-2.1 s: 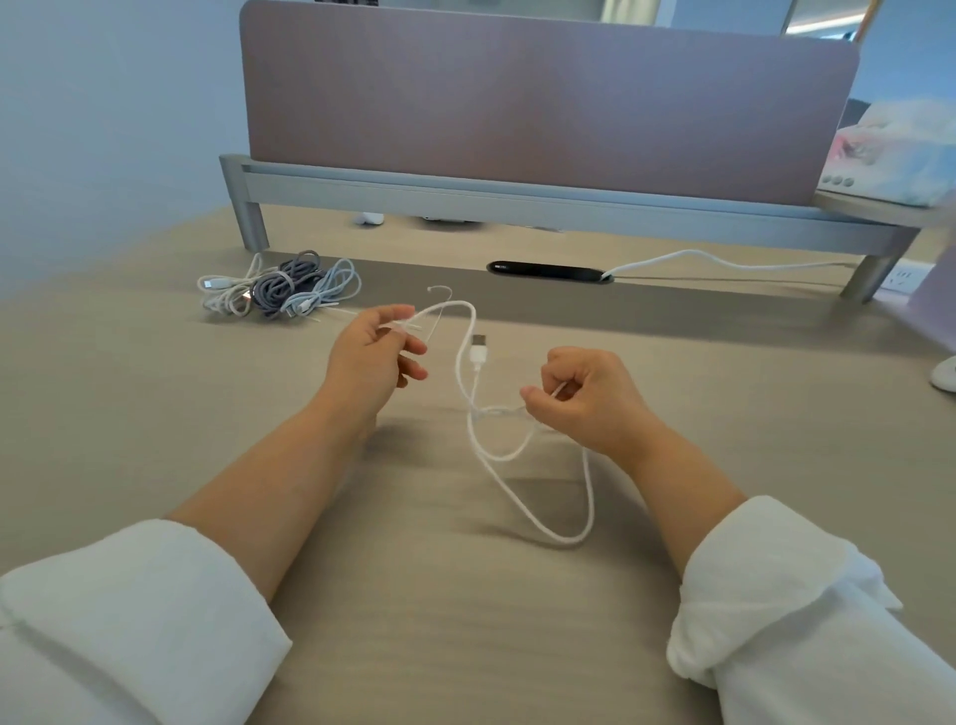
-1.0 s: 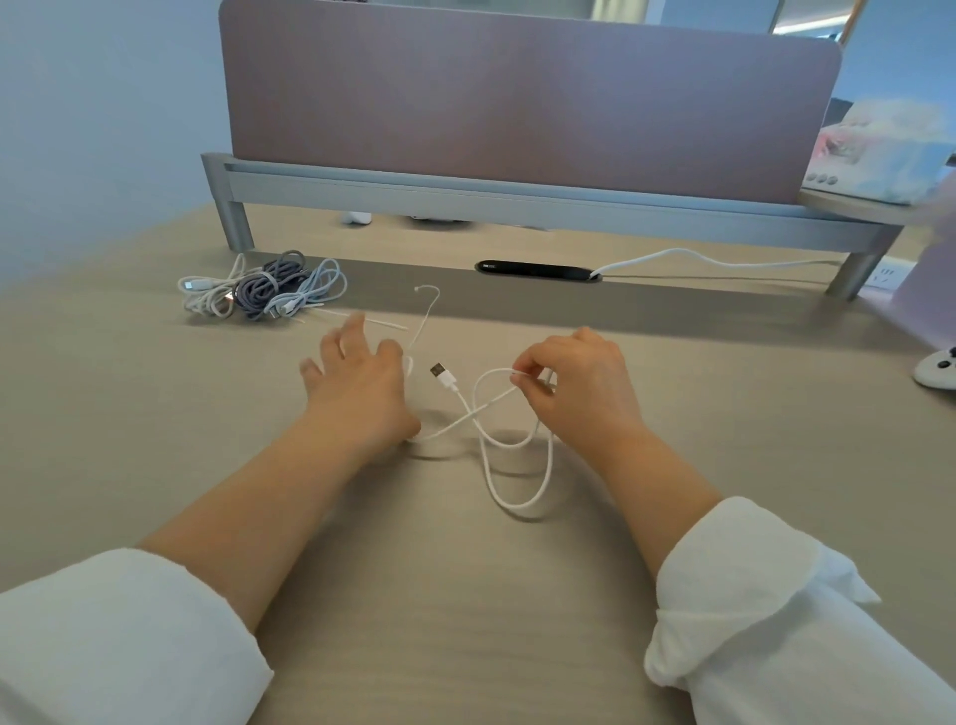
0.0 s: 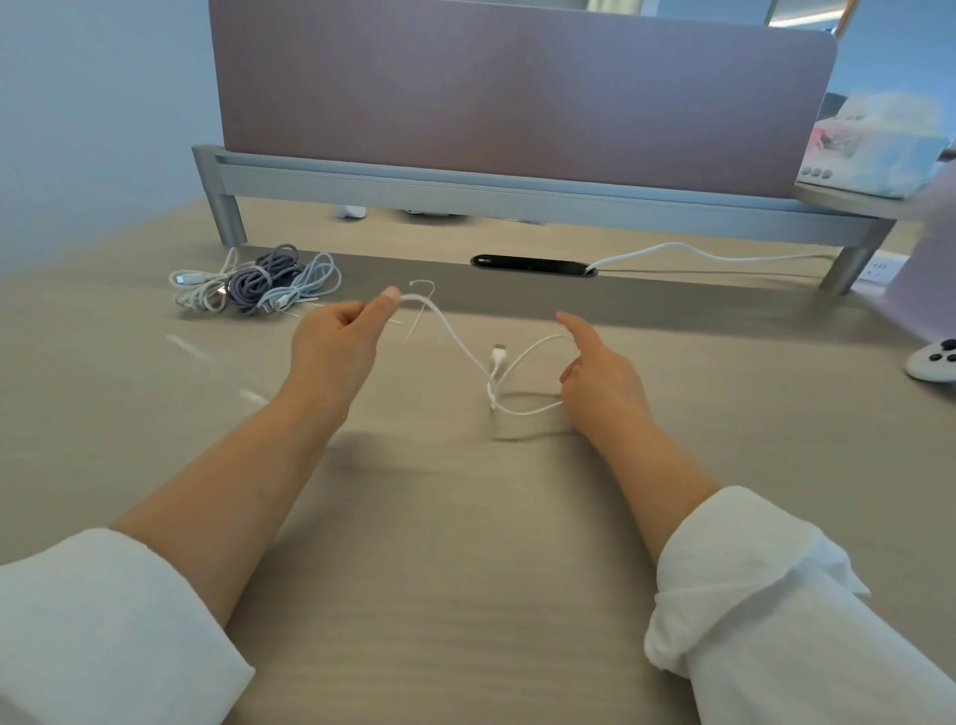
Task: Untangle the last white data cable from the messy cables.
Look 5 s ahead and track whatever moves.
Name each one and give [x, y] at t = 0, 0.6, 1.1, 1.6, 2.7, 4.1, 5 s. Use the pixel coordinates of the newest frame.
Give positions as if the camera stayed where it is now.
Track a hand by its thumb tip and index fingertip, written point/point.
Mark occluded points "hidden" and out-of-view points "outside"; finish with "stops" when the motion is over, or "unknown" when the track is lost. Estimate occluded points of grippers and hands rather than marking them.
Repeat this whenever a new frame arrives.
white USB data cable: [491, 381] [498, 362] [454, 334] [500, 350] [503, 435] [506, 383] [515, 404]
left hand: [392, 286]/[366, 336] [493, 400]/[489, 405] [384, 305]/[360, 328] [450, 418]/[483, 319] [483, 410]/[464, 385] [534, 422]/[496, 401] [436, 378]/[435, 359]
right hand: [587, 372]/[555, 317] [520, 363]/[519, 381] [532, 352]/[559, 374] [557, 310]/[530, 343] [528, 326]/[530, 343] [483, 355]/[491, 362] [455, 374]/[481, 410]

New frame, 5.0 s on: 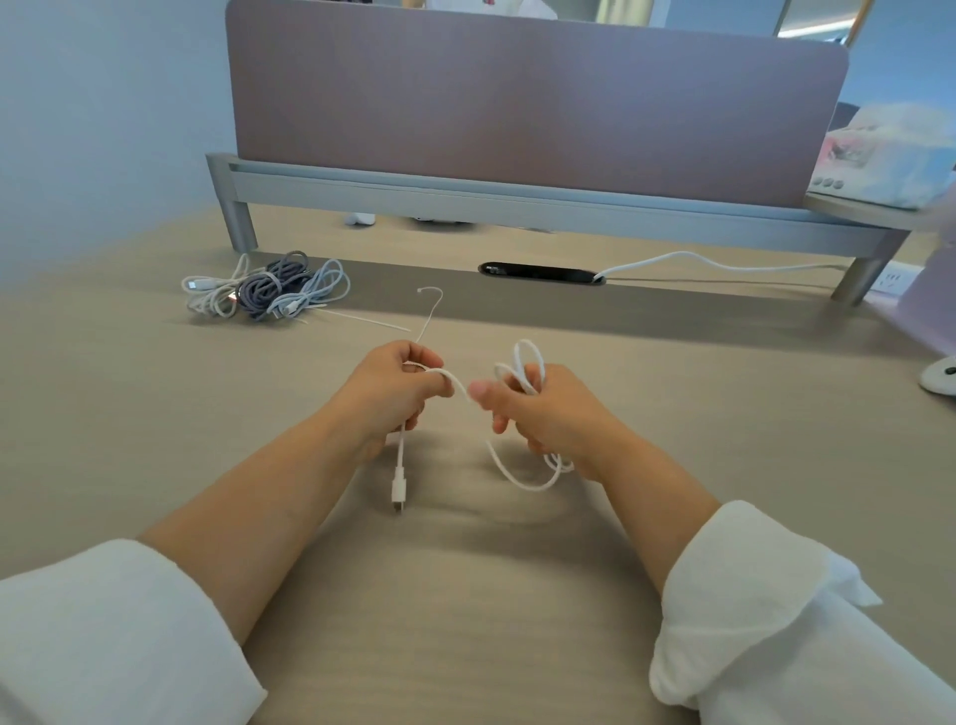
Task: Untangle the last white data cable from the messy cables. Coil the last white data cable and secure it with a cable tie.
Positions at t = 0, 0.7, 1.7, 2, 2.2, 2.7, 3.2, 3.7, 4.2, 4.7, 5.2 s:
white USB data cable: [523, 414] [558, 371] [474, 381] [424, 341] [414, 321] [391, 287] [434, 289] [415, 288] [415, 290] [415, 285] [398, 279]
white cable tie: [432, 312] [432, 312] [432, 312] [432, 312] [432, 312] [439, 297] [413, 288] [417, 297] [425, 307] [430, 310] [452, 311]
left hand: [443, 386]/[443, 367] [515, 388]/[508, 388] [469, 428]/[474, 425] [421, 379]/[420, 382] [428, 345]/[424, 359] [397, 296]/[385, 313] [440, 301]/[425, 315] [412, 290]/[413, 295] [416, 301]/[406, 310] [434, 318]/[436, 312] [420, 296]/[419, 302]
right hand: [462, 383]/[489, 419] [508, 332]/[516, 356] [453, 354]/[458, 351] [410, 306]/[428, 322] [404, 285]/[422, 299] [431, 318]/[436, 318] [447, 301]/[448, 315] [437, 315]/[431, 313] [431, 311]/[436, 321] [435, 309]/[436, 319] [475, 312]/[429, 301]

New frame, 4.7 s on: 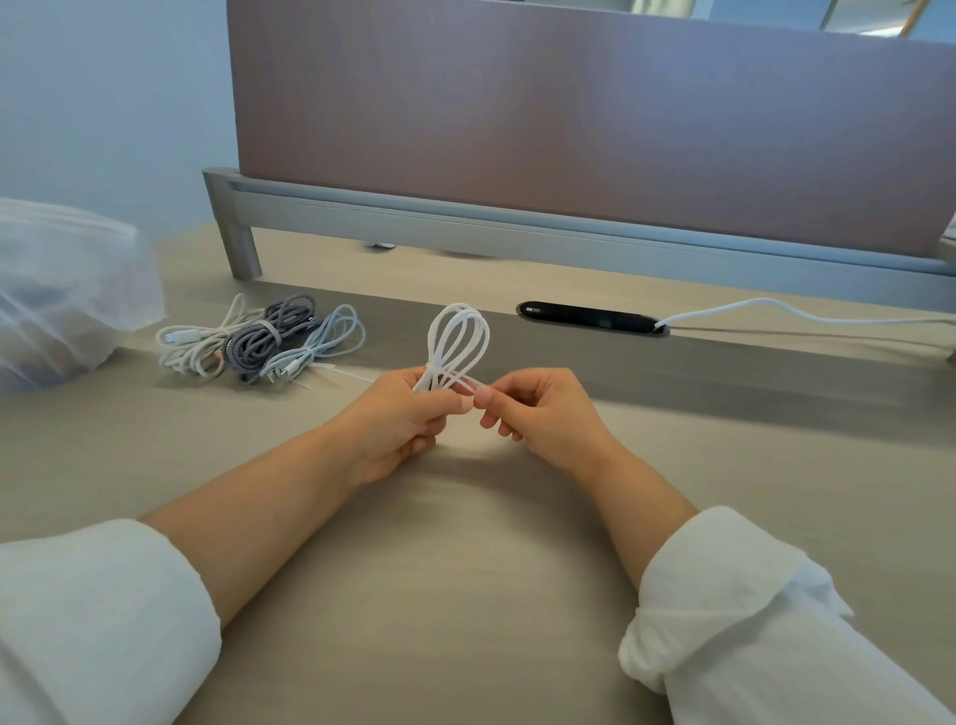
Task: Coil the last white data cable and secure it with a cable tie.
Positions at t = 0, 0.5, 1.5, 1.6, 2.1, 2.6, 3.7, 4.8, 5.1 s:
white USB data cable: [448, 357] [427, 348] [432, 350] [430, 350] [435, 352] [436, 353] [443, 359] [372, 318] [330, 340]
white cable tie: [465, 383] [492, 383] [486, 388] [469, 386] [468, 396] [469, 397] [462, 382] [405, 360] [390, 362]
left hand: [472, 400]/[475, 394] [454, 369]/[453, 378] [466, 394]/[455, 390] [474, 412]/[453, 396] [468, 409]/[456, 401] [474, 411]/[456, 406] [465, 394]/[458, 399] [362, 327]/[348, 350] [352, 352]/[353, 355]
right hand: [473, 389]/[475, 406] [525, 395]/[467, 381] [496, 372]/[490, 360] [478, 400]/[476, 394] [473, 410]/[475, 405] [474, 408]/[476, 404] [463, 405]/[463, 397] [438, 374]/[440, 402] [432, 367]/[434, 396]

